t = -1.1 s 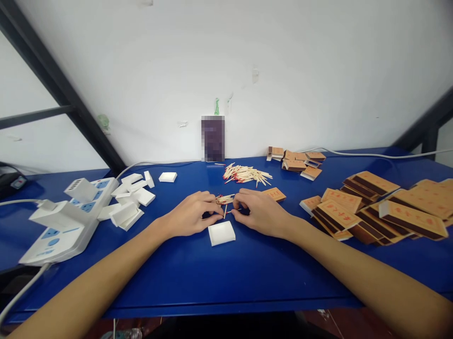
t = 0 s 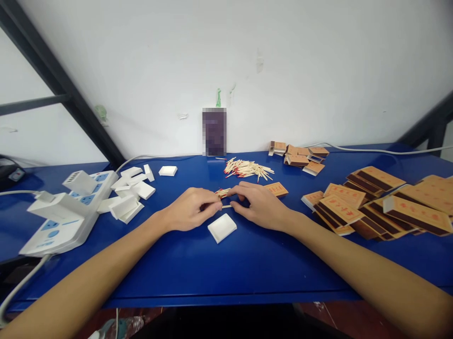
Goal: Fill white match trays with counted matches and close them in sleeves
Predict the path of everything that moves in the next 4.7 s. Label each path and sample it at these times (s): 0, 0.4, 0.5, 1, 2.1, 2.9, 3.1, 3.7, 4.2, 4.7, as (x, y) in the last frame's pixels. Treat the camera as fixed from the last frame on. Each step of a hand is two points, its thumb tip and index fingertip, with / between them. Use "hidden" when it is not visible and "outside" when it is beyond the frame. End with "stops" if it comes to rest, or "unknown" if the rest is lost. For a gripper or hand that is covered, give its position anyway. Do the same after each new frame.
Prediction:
left hand: (221, 206)/(219, 213) (214, 200)/(220, 203) (214, 201)/(219, 203) (222, 231)/(219, 223) (219, 200)/(219, 197) (212, 197)/(214, 198) (213, 195)/(213, 196) (221, 196)/(223, 196) (224, 254)/(214, 230) (215, 207)/(217, 202)
right hand: (233, 202)/(226, 197) (234, 202)/(223, 196) (233, 204)/(224, 198) (232, 206)/(228, 205) (230, 193)/(227, 195) (230, 192)/(229, 195) (230, 191)/(230, 194) (224, 194)/(224, 195) (229, 208)/(225, 210) (231, 213)/(227, 214)

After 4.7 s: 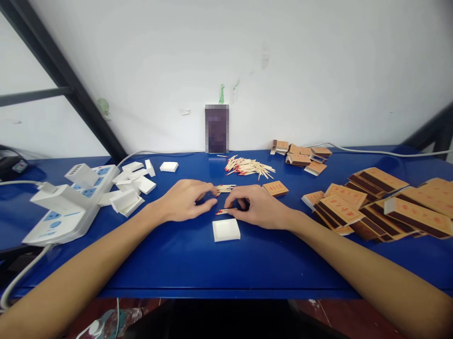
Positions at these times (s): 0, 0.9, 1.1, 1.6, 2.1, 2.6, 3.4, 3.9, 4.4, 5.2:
left hand: (214, 203)/(216, 199) (210, 196)/(210, 198) (209, 198)/(210, 200) (214, 199)/(215, 201) (217, 192)/(216, 190) (221, 191)/(221, 196) (211, 194)/(216, 194) (209, 195)/(213, 198) (210, 197)/(215, 196) (213, 200)/(219, 201)
right hand: (230, 209)/(226, 211) (231, 189)/(231, 194) (232, 189)/(231, 194) (231, 196)/(229, 199) (235, 187)/(233, 191) (222, 186)/(222, 179) (234, 190)/(229, 190) (233, 194)/(225, 197) (232, 195)/(225, 198) (228, 197)/(224, 200)

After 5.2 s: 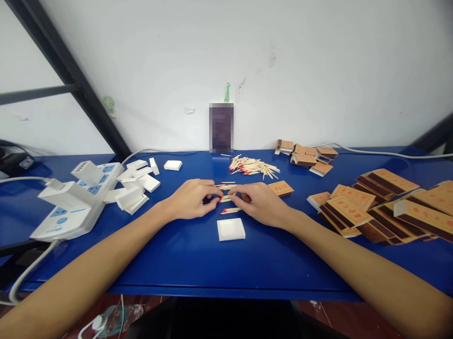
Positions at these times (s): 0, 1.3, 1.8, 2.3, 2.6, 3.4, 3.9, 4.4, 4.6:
left hand: (217, 199)/(223, 200) (216, 194)/(221, 192) (216, 192)/(222, 186) (217, 193)/(221, 189) (217, 194)/(222, 190) (215, 191)/(219, 192) (215, 191)/(221, 192) (213, 189)/(219, 185) (213, 189)/(217, 186)
right hand: (233, 196)/(228, 199) (238, 192)/(231, 191) (237, 192)/(230, 191) (237, 191)/(230, 189) (236, 191)/(232, 192) (239, 188)/(233, 189) (239, 189)/(231, 192) (242, 187)/(232, 186) (241, 187)/(231, 187)

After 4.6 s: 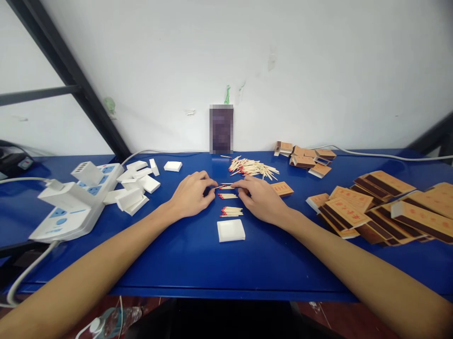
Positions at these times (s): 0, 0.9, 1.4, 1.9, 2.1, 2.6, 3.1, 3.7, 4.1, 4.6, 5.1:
left hand: (213, 190)/(217, 187) (211, 187)/(222, 187) (211, 185)/(224, 185) (211, 180)/(217, 178) (208, 184)/(218, 181) (214, 188)/(225, 180) (216, 190)/(228, 182) (214, 187)/(231, 191) (209, 187)/(225, 186) (217, 190)/(221, 183) (224, 197)/(223, 184)

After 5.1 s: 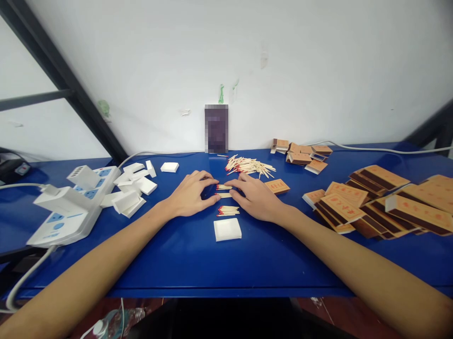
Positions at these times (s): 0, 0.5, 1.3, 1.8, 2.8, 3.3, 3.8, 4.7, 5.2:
small bunch of red-tipped matches: hidden hidden hidden (238, 169) (236, 177) (236, 177) (234, 178) (225, 184) (223, 182)
orange matchbox sleeve: (277, 186) (277, 186) hidden hidden hidden (276, 194) (279, 194) (284, 194) (284, 194)
left hand: (221, 196)/(220, 183) (221, 197)/(221, 188) (221, 197)/(223, 196) (217, 189)/(220, 192) (216, 189)/(221, 182) (217, 189)/(220, 181) (212, 186)/(214, 188) (211, 183)/(211, 190) (218, 192)/(221, 195)
right hand: (231, 189)/(225, 185) (229, 192)/(225, 190) (255, 175)/(250, 167) (249, 170)/(244, 168) (257, 171)/(252, 161) (276, 190)/(265, 175) (243, 182)/(237, 180) (228, 183)/(224, 184) (226, 178)/(222, 182)

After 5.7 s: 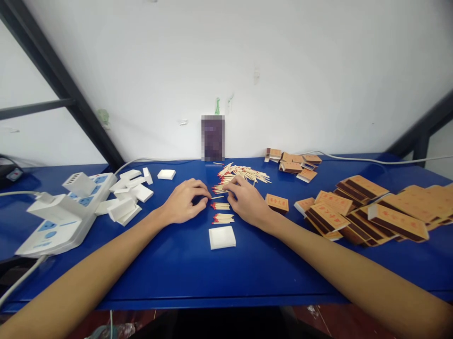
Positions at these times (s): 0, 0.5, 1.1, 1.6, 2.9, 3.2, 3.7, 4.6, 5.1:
left hand: (207, 199)/(212, 200) (208, 199)/(216, 193) (208, 199)/(215, 192) (208, 200)/(215, 194) (207, 199)/(215, 196) (204, 199)/(216, 201) (206, 196)/(215, 186) stops

